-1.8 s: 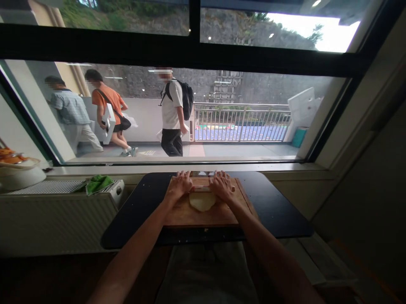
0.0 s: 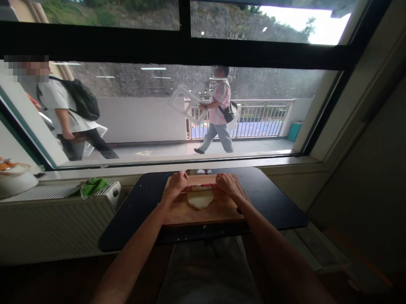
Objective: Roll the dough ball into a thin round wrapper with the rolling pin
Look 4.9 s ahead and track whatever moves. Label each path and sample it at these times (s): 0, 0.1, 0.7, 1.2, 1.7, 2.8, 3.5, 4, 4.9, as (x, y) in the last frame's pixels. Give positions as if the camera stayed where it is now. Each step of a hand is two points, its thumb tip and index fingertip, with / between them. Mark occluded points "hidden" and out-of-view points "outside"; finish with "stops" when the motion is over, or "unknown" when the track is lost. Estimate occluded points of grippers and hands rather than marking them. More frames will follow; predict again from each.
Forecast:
wooden rolling pin with red label: (202, 187) (201, 186) (202, 193) (201, 195) (201, 188) (199, 191) (199, 195) (199, 198) (199, 187)
left hand: (185, 177)/(187, 179) (185, 176)/(187, 179) (186, 186)/(187, 189) (184, 187)/(186, 191) (188, 182)/(185, 186) (189, 185)/(186, 188) (190, 188)/(187, 191) (189, 190)/(187, 193) (186, 180)/(185, 181)
right hand: (220, 177)/(218, 181) (220, 176)/(218, 180) (219, 184)/(219, 188) (219, 187)/(218, 190) (209, 180)/(211, 184) (203, 181)/(206, 186) (203, 186)/(206, 191) (202, 188)/(206, 193) (206, 175)/(207, 176)

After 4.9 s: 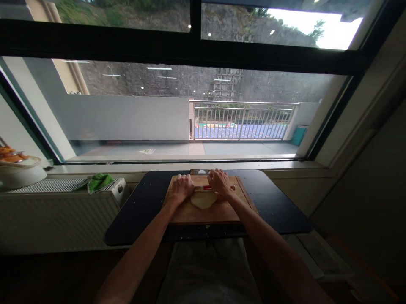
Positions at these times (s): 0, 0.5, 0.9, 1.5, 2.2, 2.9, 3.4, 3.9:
wooden rolling pin with red label: (202, 187) (204, 187) (204, 185) (203, 190) (202, 198) (203, 194) (203, 188) (203, 190)
left hand: (189, 179)/(189, 181) (191, 180)/(189, 181) (192, 177)/(190, 178) (190, 185)/(190, 188) (182, 191)/(182, 196) (188, 182)/(186, 181) (186, 179)/(185, 175) (189, 184)/(189, 183)
right hand: (210, 176)/(210, 177) (217, 175)/(217, 171) (217, 172)/(217, 172) (215, 180)/(215, 185) (221, 192)/(221, 195) (217, 188)/(215, 181) (218, 179)/(215, 177) (217, 184)/(216, 182)

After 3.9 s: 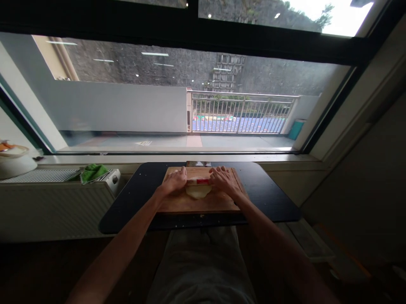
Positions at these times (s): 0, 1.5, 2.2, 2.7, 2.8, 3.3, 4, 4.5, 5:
wooden rolling pin with red label: (199, 182) (199, 191) (200, 183) (200, 190) (200, 190) (199, 192) (199, 191) (200, 195) (199, 188)
left hand: (185, 176)/(185, 175) (186, 189)/(186, 180) (187, 175)/(186, 166) (188, 187)/(188, 180) (188, 190)/(189, 182) (187, 187)/(185, 178) (187, 183)/(187, 180) (188, 191)/(189, 183) (188, 180)/(187, 176)
right hand: (213, 176)/(212, 174) (211, 189)/(213, 181) (211, 177)/(208, 167) (214, 184)/(210, 177) (214, 185)/(210, 179) (211, 184)/(210, 175) (212, 183)/(212, 172) (213, 189)/(212, 183) (211, 181)/(210, 172)

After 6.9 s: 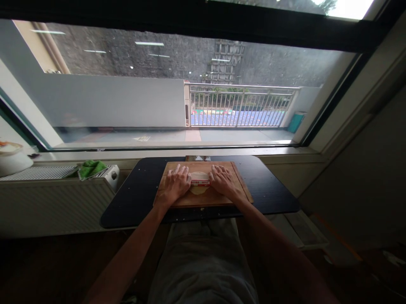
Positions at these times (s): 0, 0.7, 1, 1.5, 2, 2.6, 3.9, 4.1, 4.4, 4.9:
wooden rolling pin with red label: (200, 182) (200, 189) (200, 185) (200, 184) (200, 187) (199, 181) (199, 176) stops
left hand: (189, 173)/(189, 168) (191, 187)/(190, 177) (191, 177)/(189, 170) (192, 177)/(189, 177) (196, 191)/(189, 179) (192, 169)/(188, 164) (187, 165)/(184, 164) (184, 167)/(183, 165) (185, 168)/(184, 167) (187, 169)/(184, 167)
right hand: (211, 175)/(211, 165) (211, 181)/(213, 173) (209, 175)/(211, 167) (209, 173)/(210, 163) (211, 176)/(211, 166) (210, 174)/(210, 165) (210, 162)/(210, 161) (213, 160)/(212, 163) (212, 159)/(212, 163) (213, 169)/(209, 161)

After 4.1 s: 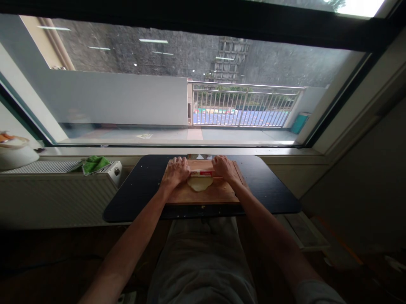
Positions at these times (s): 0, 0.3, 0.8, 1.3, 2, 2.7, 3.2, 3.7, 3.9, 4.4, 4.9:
wooden rolling pin with red label: (201, 173) (202, 173) (202, 175) (202, 179) (203, 175) (204, 180) stops
left hand: (186, 165)/(185, 164) (187, 167)/(185, 166) (189, 168)/(186, 166) (191, 171)/(188, 163) (192, 169)/(190, 164) (193, 170)/(192, 163) (193, 170)/(193, 162) (193, 170)/(189, 165) (191, 171)/(187, 169) (192, 176)/(188, 170) (192, 173)/(190, 172)
right hand: (214, 159)/(214, 162) (214, 158)/(214, 163) (215, 169)/(211, 161) (215, 178)/(214, 168) (212, 166)/(210, 159) (216, 177)/(217, 167) (210, 183)/(215, 175) (210, 181)/(210, 173) (213, 176)/(210, 169) (211, 171)/(207, 165) (213, 176)/(212, 166)

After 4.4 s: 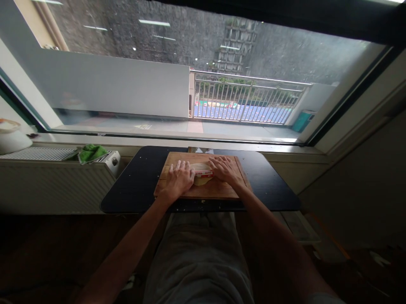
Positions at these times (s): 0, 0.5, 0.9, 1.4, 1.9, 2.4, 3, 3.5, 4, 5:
wooden rolling pin with red label: (202, 175) (203, 176) (203, 176) (203, 177) (202, 177) (206, 179) (207, 179) (205, 172) (202, 165) (200, 180)
left hand: (193, 169)/(189, 163) (193, 167)/(191, 166) (194, 166)/(191, 167) (193, 167)/(192, 165) (193, 167)/(190, 168) (195, 167)/(193, 161) (196, 168)/(195, 161) (195, 162)/(195, 155) (187, 155)/(187, 154) (185, 174)/(188, 175)
right hand: (212, 165)/(209, 159) (214, 170)/(214, 160) (211, 176)/(213, 165) (212, 175)/(213, 168) (212, 174)/(213, 168) (216, 176)/(216, 172) (216, 176)/(215, 170) (217, 167)/(215, 162) (218, 154)/(217, 157) (208, 175)/(209, 177)

